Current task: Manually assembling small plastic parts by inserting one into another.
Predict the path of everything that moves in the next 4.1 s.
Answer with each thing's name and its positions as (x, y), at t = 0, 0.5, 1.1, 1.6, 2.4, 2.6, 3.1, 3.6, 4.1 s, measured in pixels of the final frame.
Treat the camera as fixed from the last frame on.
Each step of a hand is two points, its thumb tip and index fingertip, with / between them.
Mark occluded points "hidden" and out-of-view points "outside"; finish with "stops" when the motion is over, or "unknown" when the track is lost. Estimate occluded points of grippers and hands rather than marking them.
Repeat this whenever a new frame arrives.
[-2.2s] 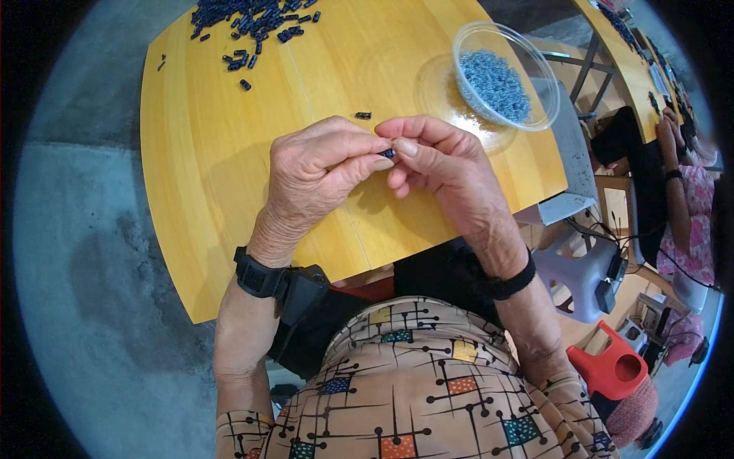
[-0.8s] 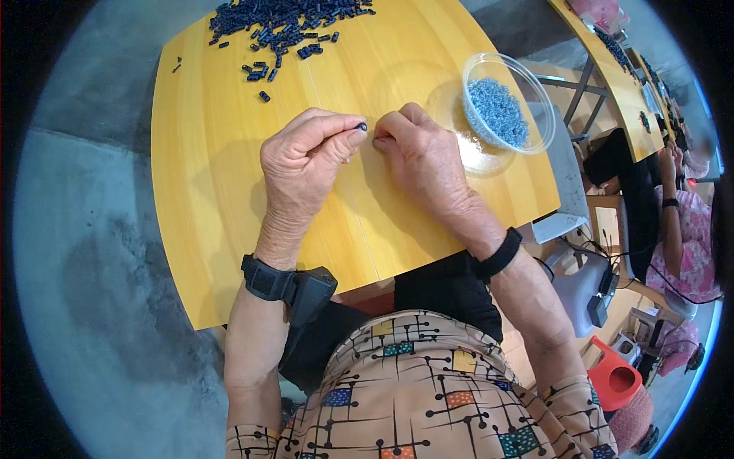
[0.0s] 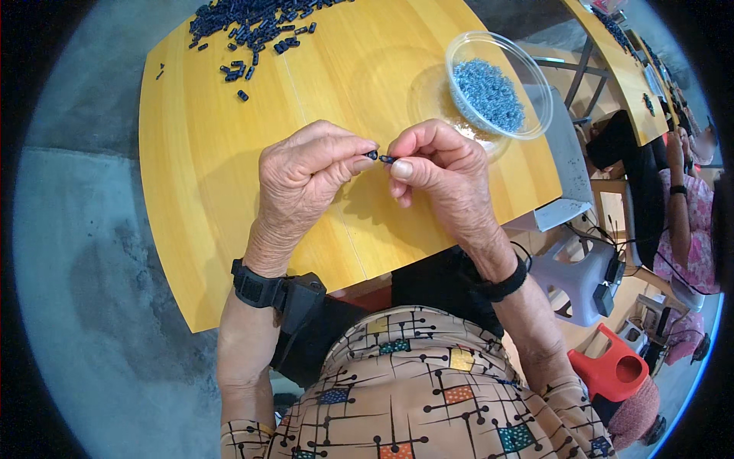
dark blue plastic shell: (372, 155) (376, 156) (382, 169) (393, 180) (384, 165) (394, 156) (384, 152) (388, 153) (376, 158)
dark blue plastic shell: (387, 160) (386, 158) (387, 170) (397, 181) (386, 166) (396, 158) (387, 154) (391, 154) (379, 161)
left hand: (372, 163)/(369, 146) (374, 165)/(371, 150) (373, 175)/(377, 161) (388, 186)/(393, 170) (385, 165)/(380, 113) (377, 151)/(390, 137) (386, 161)/(395, 170) (382, 157)/(402, 170) (358, 156)/(384, 170)
right hand: (395, 161)/(397, 153) (392, 161)/(395, 155) (386, 171)/(397, 166) (391, 190)/(372, 144) (383, 197)/(374, 160) (388, 184)/(383, 145) (384, 188)/(378, 145) (381, 192)/(381, 142) (361, 177)/(359, 148)

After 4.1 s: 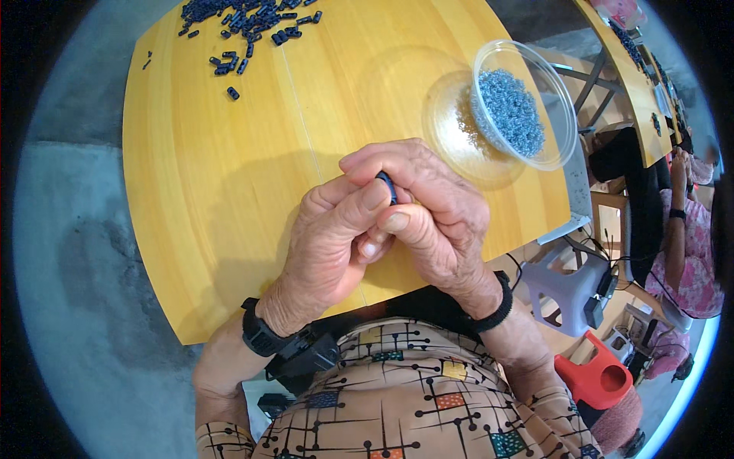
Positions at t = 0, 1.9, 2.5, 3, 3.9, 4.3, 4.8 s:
dark blue plastic shell: (387, 187) (375, 196) (436, 224) hidden hidden hidden hidden
dark blue plastic shell: (389, 188) (378, 196) (439, 226) hidden hidden hidden hidden
dark blue plastic shell: (233, 93) (233, 93) (233, 93) (226, 93) (271, 88) stops
left hand: (366, 184)/(395, 199) (346, 193)/(377, 211) (416, 217)/(427, 238) (229, 106)/(231, 93) (268, 93)/(264, 84) (284, 23)/(277, 19) (287, 28)/(283, 30)
right hand: (370, 212)/(367, 172) (371, 220)/(366, 195) (422, 250)/(414, 208) (593, 184)/(592, 173) (423, 216)/(412, 203) (422, 207)/(412, 191) (426, 208)/(415, 191)

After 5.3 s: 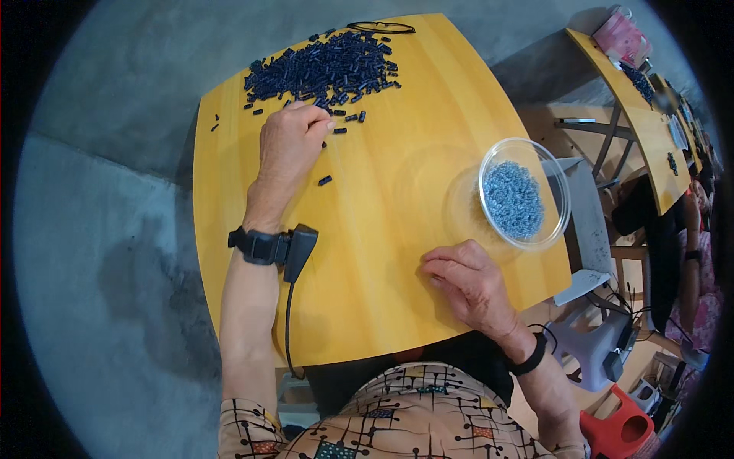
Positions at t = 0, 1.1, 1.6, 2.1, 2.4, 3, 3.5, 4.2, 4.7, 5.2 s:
dark blue plastic shell: (325, 180) (325, 180) (325, 180) hidden hidden hidden hidden (403, 228) (410, 235) (413, 241)
dark blue plastic shell: hidden (411, 272) (411, 272) (422, 271) (437, 255) (438, 262) (436, 255) stops
left hand: (328, 125)/(323, 122) (388, 271)/(389, 258) (364, 221)/(362, 210) (343, 189)/(338, 181) (408, 231)/(406, 223) (398, 243)/(393, 235) (398, 226)/(400, 222) (395, 227)/(399, 218) (402, 232)/(405, 230) (404, 236)/(407, 234)
right hand: (442, 279)/(433, 270) (439, 277)/(434, 267) (441, 275)/(437, 261) (435, 270)/(424, 259) (441, 258)/(440, 249) (453, 287)/(454, 270) (510, 204)/(504, 189) (511, 193)/(507, 186) (517, 189)/(512, 186) (532, 193)/(531, 181)

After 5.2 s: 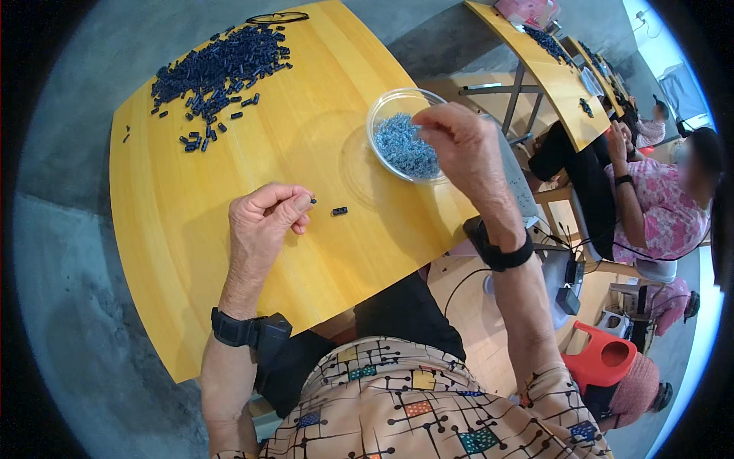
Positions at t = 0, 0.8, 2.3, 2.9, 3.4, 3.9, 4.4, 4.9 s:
dark blue plastic shell: (313, 201) (313, 203) (323, 208) (324, 215) (330, 219) (334, 216) (338, 214) (342, 212)
tiny translucent light blue insert: hidden hidden hidden (332, 211) (350, 221) (356, 214) (362, 207) (368, 200)
left hand: (304, 198)/(307, 196) (302, 197)/(305, 203) (313, 206)/(319, 195) (313, 212)/(317, 200) (320, 214)/(324, 202) (316, 206)/(316, 201) (319, 209)/(317, 203) (331, 217)/(332, 210)
right hand: (426, 134)/(422, 123) (400, 150)/(395, 143) (332, 215)/(337, 209) (351, 212)/(346, 203) (355, 226)/(353, 215) (379, 216)/(375, 207) (374, 205)/(370, 194) (382, 219)/(385, 197)

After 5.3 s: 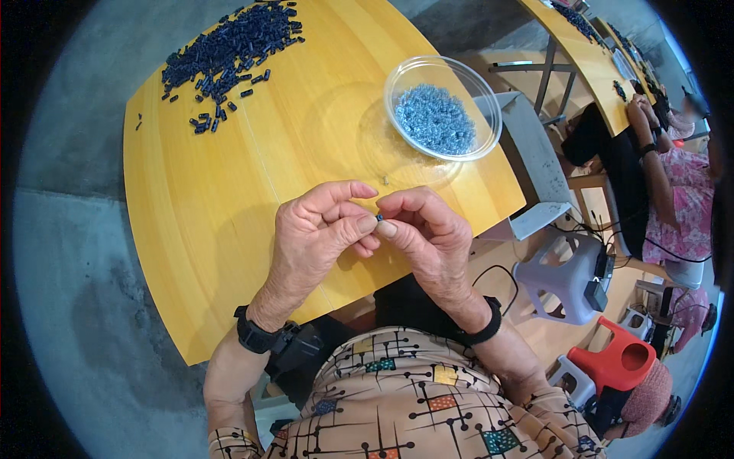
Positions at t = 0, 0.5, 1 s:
dark blue plastic shell: (380, 217) (388, 233) (411, 211)
left hand: (368, 217)/(371, 197) (378, 231)/(378, 206) (352, 197)/(349, 178)
right hand: (381, 228)/(386, 209) (383, 240)/(384, 230) (408, 221)/(410, 203)

